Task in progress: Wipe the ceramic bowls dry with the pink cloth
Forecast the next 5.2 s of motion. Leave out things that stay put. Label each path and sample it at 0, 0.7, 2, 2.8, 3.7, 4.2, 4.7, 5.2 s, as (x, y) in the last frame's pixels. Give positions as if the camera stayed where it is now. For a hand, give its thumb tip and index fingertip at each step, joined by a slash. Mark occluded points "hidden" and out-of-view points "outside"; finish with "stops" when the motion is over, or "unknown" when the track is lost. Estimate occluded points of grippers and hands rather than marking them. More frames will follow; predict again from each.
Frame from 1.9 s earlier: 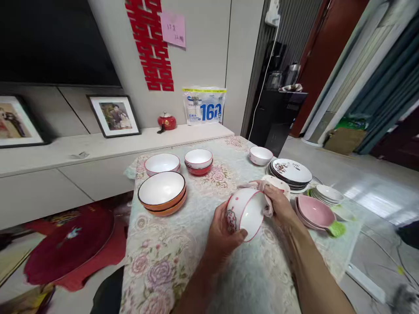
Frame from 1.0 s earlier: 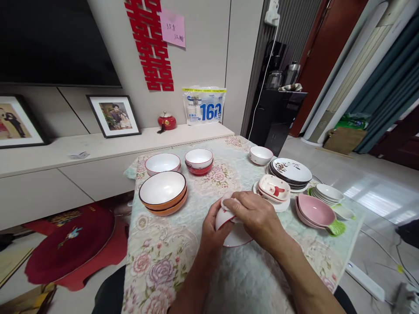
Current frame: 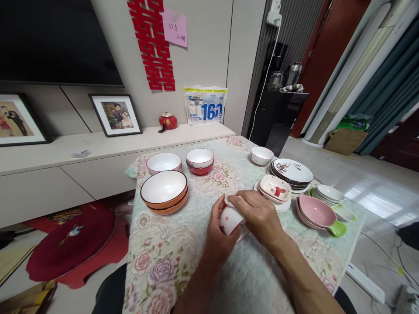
white ceramic bowl with red rim and floral print: (234, 220) (237, 212) (235, 212) (237, 210) (235, 212) (241, 215) (235, 220) (238, 213)
pink cloth: (230, 201) (252, 200) (235, 206) (232, 206) (235, 205) (256, 194) (229, 223) (254, 198)
left hand: (242, 223)/(224, 196) (241, 220)/(220, 195) (221, 205)/(228, 195) (228, 211)/(225, 198) (228, 210)/(219, 197) (247, 229)/(224, 193) (252, 228)/(223, 193) (242, 224)/(215, 192)
right hand: (239, 204)/(229, 199) (248, 201)/(241, 191) (249, 208)/(238, 183) (238, 215)/(232, 212) (246, 212)/(241, 214) (255, 188)/(249, 190) (229, 219)/(227, 222) (250, 187)/(245, 195)

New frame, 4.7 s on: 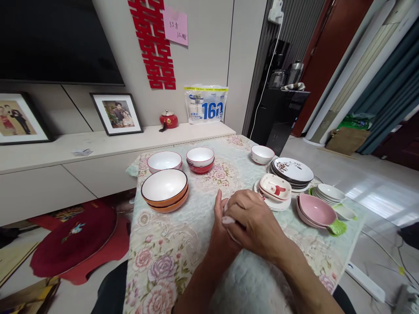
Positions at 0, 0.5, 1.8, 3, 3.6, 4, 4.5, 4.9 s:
white ceramic bowl with red rim and floral print: (234, 218) (237, 212) (232, 220) (233, 217) (233, 220) (229, 210) (230, 213) (236, 211)
pink cloth: (228, 221) (253, 196) (233, 206) (246, 196) (239, 210) (246, 190) (249, 195) (250, 189)
left hand: (251, 226)/(222, 191) (241, 222)/(215, 190) (234, 215)/(223, 195) (230, 213)/(216, 194) (239, 219)/(226, 196) (220, 206)/(217, 193) (219, 206)/(218, 194) (227, 210)/(223, 197)
right hand: (229, 217)/(226, 220) (249, 186)/(244, 194) (246, 203)/(229, 195) (242, 201)/(234, 189) (249, 202)/(234, 189) (239, 207)/(233, 190) (237, 207)/(233, 191) (247, 199)/(241, 186)

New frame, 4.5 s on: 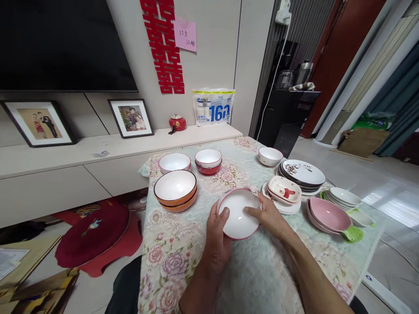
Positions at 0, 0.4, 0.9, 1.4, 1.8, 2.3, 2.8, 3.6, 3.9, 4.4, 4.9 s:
white ceramic bowl with red rim and floral print: (239, 214) (244, 212) (236, 210) (238, 211) (242, 209) (240, 213) (247, 222) (244, 212) (244, 213) (241, 215) (241, 220)
pink cloth: (257, 197) (258, 191) (254, 195) (233, 205) (235, 228) (242, 220) (256, 209) (236, 228) (240, 222) (252, 227) (238, 233)
left hand: (228, 206)/(226, 195) (236, 211)/(231, 198) (223, 203)/(226, 195) (225, 204)/(231, 195) (228, 208)/(227, 195) (229, 207)/(224, 196) (248, 219)/(236, 199) (227, 206)/(229, 196) (229, 209)/(227, 196) (235, 210)/(226, 196) (241, 213)/(226, 196)
right hand: (246, 208)/(241, 193) (256, 201)/(249, 187) (245, 203)/(243, 200) (242, 209)/(228, 206) (236, 220)/(230, 223) (248, 212)/(240, 216) (255, 193)/(247, 195) (238, 217)/(234, 220) (233, 211)/(228, 213) (260, 216)/(253, 220) (238, 213)/(233, 213)

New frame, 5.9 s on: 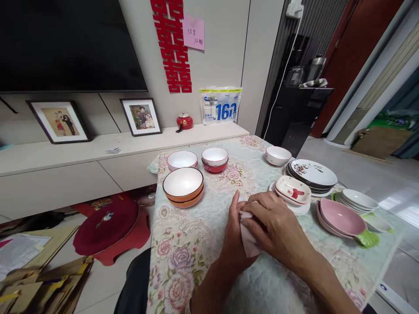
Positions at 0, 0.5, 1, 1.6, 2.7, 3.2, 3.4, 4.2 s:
white ceramic bowl with red rim and floral print: (250, 223) (254, 221) (256, 217) (245, 215) (244, 215) (238, 204) (243, 206) (240, 204)
pink cloth: (249, 234) (261, 201) (259, 198) (258, 193) (260, 194) (261, 191) (254, 196) (236, 223)
left hand: (270, 239)/(239, 191) (249, 215)/(226, 195) (253, 217)/(240, 196) (233, 205)/(225, 194) (231, 204)/(224, 194) (221, 199)/(226, 191) (225, 200)/(230, 189) (225, 202)/(222, 194)
right hand: (247, 216)/(240, 213) (264, 190)/(252, 191) (271, 203)/(254, 188) (252, 206)/(246, 194) (251, 204)/(247, 193) (272, 188)/(264, 180) (266, 195)/(259, 185) (238, 233)/(228, 227)

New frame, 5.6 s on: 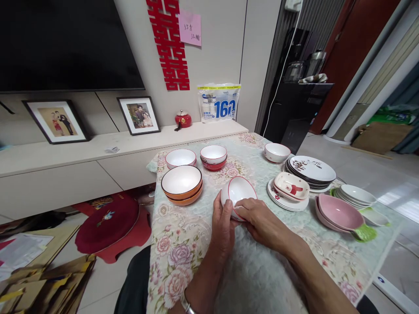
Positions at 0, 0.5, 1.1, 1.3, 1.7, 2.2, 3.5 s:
pink cloth: (236, 215) (239, 216) (237, 216) (237, 215) (235, 213) (265, 204) (249, 188)
left hand: (227, 199)/(224, 189) (230, 200)/(223, 188) (231, 200)/(222, 188) (231, 199)/(223, 188) (229, 199)/(229, 191) (225, 197)/(230, 192) (225, 197)/(225, 206)
right hand: (244, 220)/(238, 225) (238, 222)/(230, 221) (239, 221)/(232, 221) (244, 219)/(238, 223) (237, 221)/(230, 219) (247, 209)/(245, 205) (256, 196)/(247, 189)

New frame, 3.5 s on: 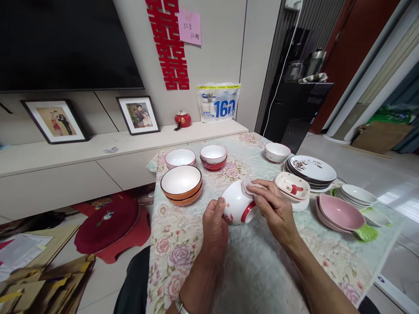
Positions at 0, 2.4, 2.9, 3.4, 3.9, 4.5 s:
white ceramic bowl with red rim and floral print: (238, 202) (257, 219) (238, 204) (239, 202) (236, 200) (235, 200)
pink cloth: (249, 188) (269, 192) (233, 200) (252, 191) (240, 195) (252, 195)
left hand: (225, 197)/(225, 206) (237, 204)/(236, 213) (223, 197)/(230, 195) (226, 197)/(232, 190) (220, 195)/(228, 186) (221, 195)/(226, 186)
right hand: (256, 196)/(247, 189) (269, 182)/(263, 193) (244, 214)/(232, 197) (255, 198)/(250, 192) (249, 201)/(244, 198) (255, 201)/(252, 202)

